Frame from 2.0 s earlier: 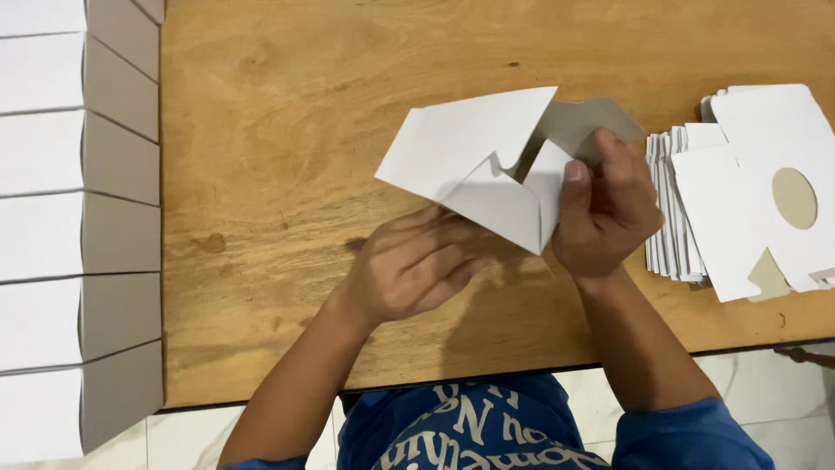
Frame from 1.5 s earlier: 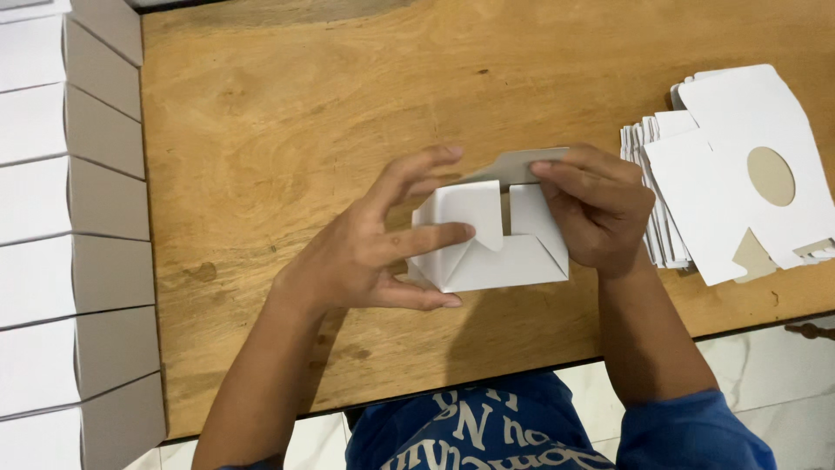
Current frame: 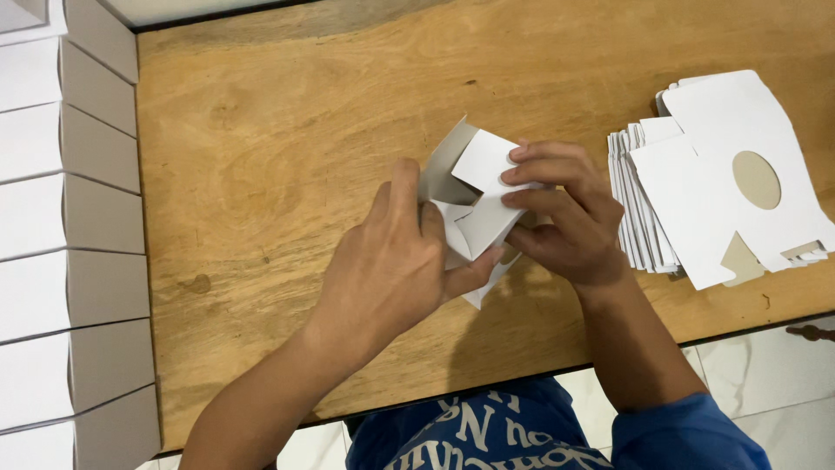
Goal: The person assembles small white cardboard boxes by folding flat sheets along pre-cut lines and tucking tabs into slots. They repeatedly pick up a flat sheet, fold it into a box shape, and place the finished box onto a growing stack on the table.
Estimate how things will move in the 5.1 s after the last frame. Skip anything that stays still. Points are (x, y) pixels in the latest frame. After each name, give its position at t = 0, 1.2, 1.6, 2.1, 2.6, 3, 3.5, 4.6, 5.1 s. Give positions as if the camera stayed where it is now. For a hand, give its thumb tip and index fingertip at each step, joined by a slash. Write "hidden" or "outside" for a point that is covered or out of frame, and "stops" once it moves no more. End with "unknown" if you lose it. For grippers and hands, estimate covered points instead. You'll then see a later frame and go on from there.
white cardboard box with oval window: (480, 209) (534, 190) (504, 182) (510, 166) (433, 216) (417, 223) (416, 219) (408, 187) (410, 183)
left hand: (499, 251)/(424, 217) (494, 242)/(504, 200) (469, 191)/(473, 180) (527, 269)/(503, 152) (408, 278)/(399, 186) (400, 286)/(387, 202) (412, 279)/(400, 191) (430, 272)/(408, 206) (418, 229)/(410, 213)
right hand: (486, 211)/(511, 201) (563, 182)/(556, 213) (540, 176)/(532, 199) (561, 174)/(537, 184) (574, 99)/(508, 142) (448, 211)/(472, 199) (438, 218)/(460, 176) (428, 239)/(420, 217) (425, 220)/(418, 215)

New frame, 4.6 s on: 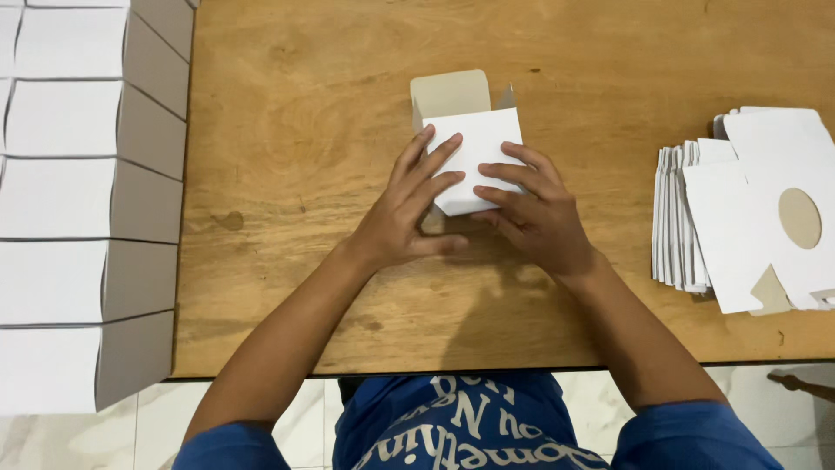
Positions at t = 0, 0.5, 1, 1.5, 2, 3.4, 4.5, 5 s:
white cardboard box with oval window: (471, 157) (471, 154) (466, 147) (473, 151) (474, 130) (461, 141) (506, 176) (495, 166)
left hand: (476, 245)/(468, 175) (469, 201)/(466, 184) (455, 193)/(464, 183) (432, 193)/(438, 190) (459, 217)/(455, 195) (468, 202)/(454, 222) (467, 219)/(481, 209) (469, 220)/(477, 211)
right hand: (478, 213)/(476, 189) (478, 194)/(474, 187) (488, 189)/(469, 187) (525, 177)/(528, 117) (463, 219)/(482, 173) (504, 181)/(497, 180) (516, 178)/(524, 130) (505, 174)/(475, 150)

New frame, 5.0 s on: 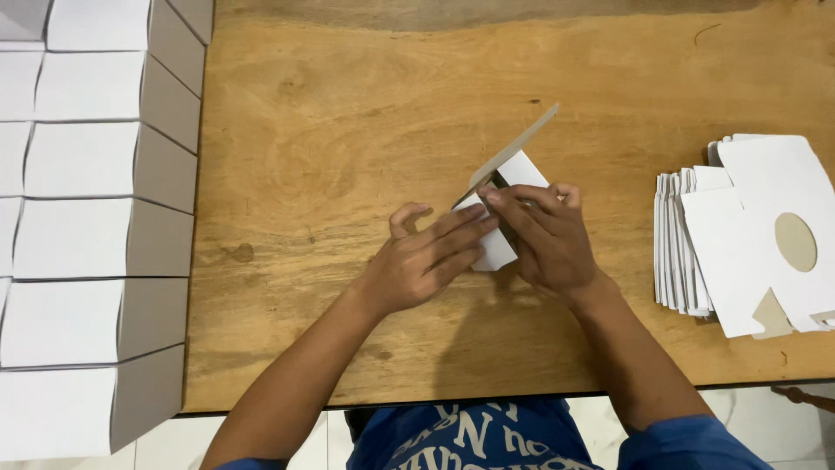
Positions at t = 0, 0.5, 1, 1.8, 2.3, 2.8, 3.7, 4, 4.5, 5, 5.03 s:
white cardboard box with oval window: (502, 209) (504, 204) (498, 203) (495, 195) (495, 189) (485, 208) (483, 230) (483, 232) (484, 228) stops
left hand: (478, 260)/(485, 251) (473, 244)/(482, 236) (477, 244)/(466, 232) (475, 239)/(470, 234) (480, 253)/(479, 220) (491, 285)/(475, 220) (464, 268)/(464, 217) (464, 261)/(469, 218) (479, 270)/(483, 243) (474, 266)/(486, 259) (473, 266)/(484, 257)
right hand: (512, 216)/(483, 193) (478, 243)/(490, 233) (485, 243)/(488, 240) (478, 252)/(488, 205) (482, 238)/(484, 208) (475, 264)/(477, 238) (544, 289)/(498, 240) (494, 278)/(493, 227) (501, 264)/(482, 240) (532, 270)/(496, 256) (530, 267)/(498, 253)

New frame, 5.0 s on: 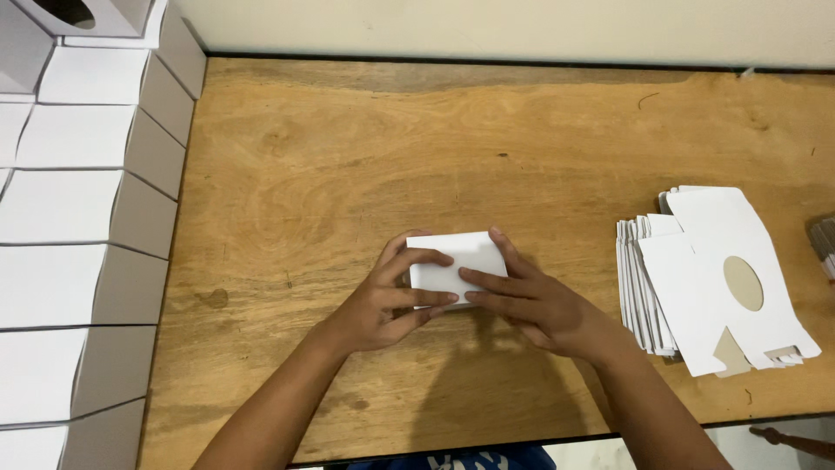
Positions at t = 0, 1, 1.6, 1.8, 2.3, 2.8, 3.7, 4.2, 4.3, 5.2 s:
white cardboard box with oval window: (455, 269) (454, 268) (456, 271) (457, 272) (458, 268) (458, 271) (460, 249) (444, 252) (447, 250) (438, 246)
left hand: (445, 310)/(456, 301) (450, 312)/(435, 249) (444, 316)/(445, 268) (450, 318)/(456, 279) (451, 315)/(451, 267) (452, 317)/(456, 275) (451, 322)/(470, 305) (410, 271)/(421, 264) (419, 273)/(423, 270) (405, 272)/(411, 273)
right hand: (499, 311)/(469, 297) (456, 307)/(448, 282) (464, 303)/(454, 295) (461, 315)/(451, 291) (459, 300)/(459, 288) (459, 312)/(449, 303) (516, 260)/(488, 242) (499, 258)/(470, 248) (492, 280)/(463, 264) (471, 290)/(464, 272)

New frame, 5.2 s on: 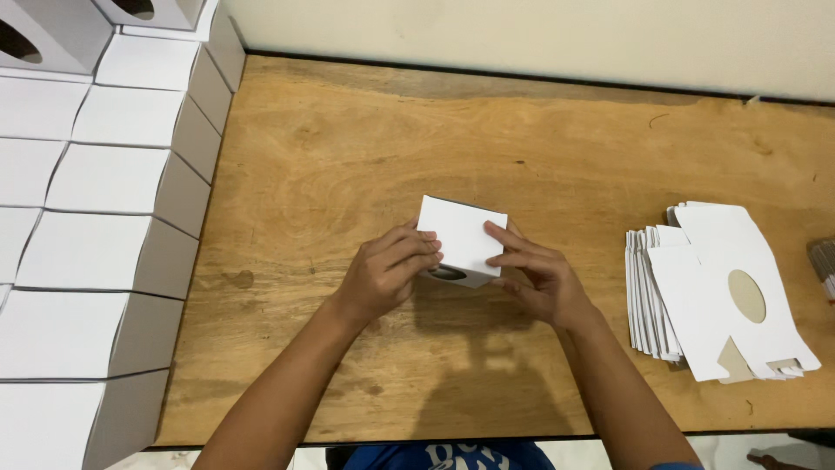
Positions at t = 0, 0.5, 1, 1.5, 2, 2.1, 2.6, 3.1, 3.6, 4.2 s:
white cardboard box with oval window: (461, 242) (389, 184) (161, 58) (137, 19) (121, 15) (118, 13) (128, 26) (128, 26) (128, 26) hidden
left hand: (435, 258)/(440, 261) (342, 207)/(347, 206) (139, 101)/(94, 58) (149, 63)/(107, 27) (146, 50)/(106, 21) (145, 46)/(102, 18) (126, 49)/(94, 30) (444, 221)/(428, 205) (629, 357)/(620, 322) (689, 381)/(686, 350)
right hand: (493, 283)/(487, 265) (417, 232)/(421, 198) (165, 89)/(161, 60) (149, 35)/outside (140, 32)/outside (140, 29)/outside (143, 45)/outside (422, 229)/(416, 195) (692, 357)/(701, 358) (704, 380)/(700, 360)

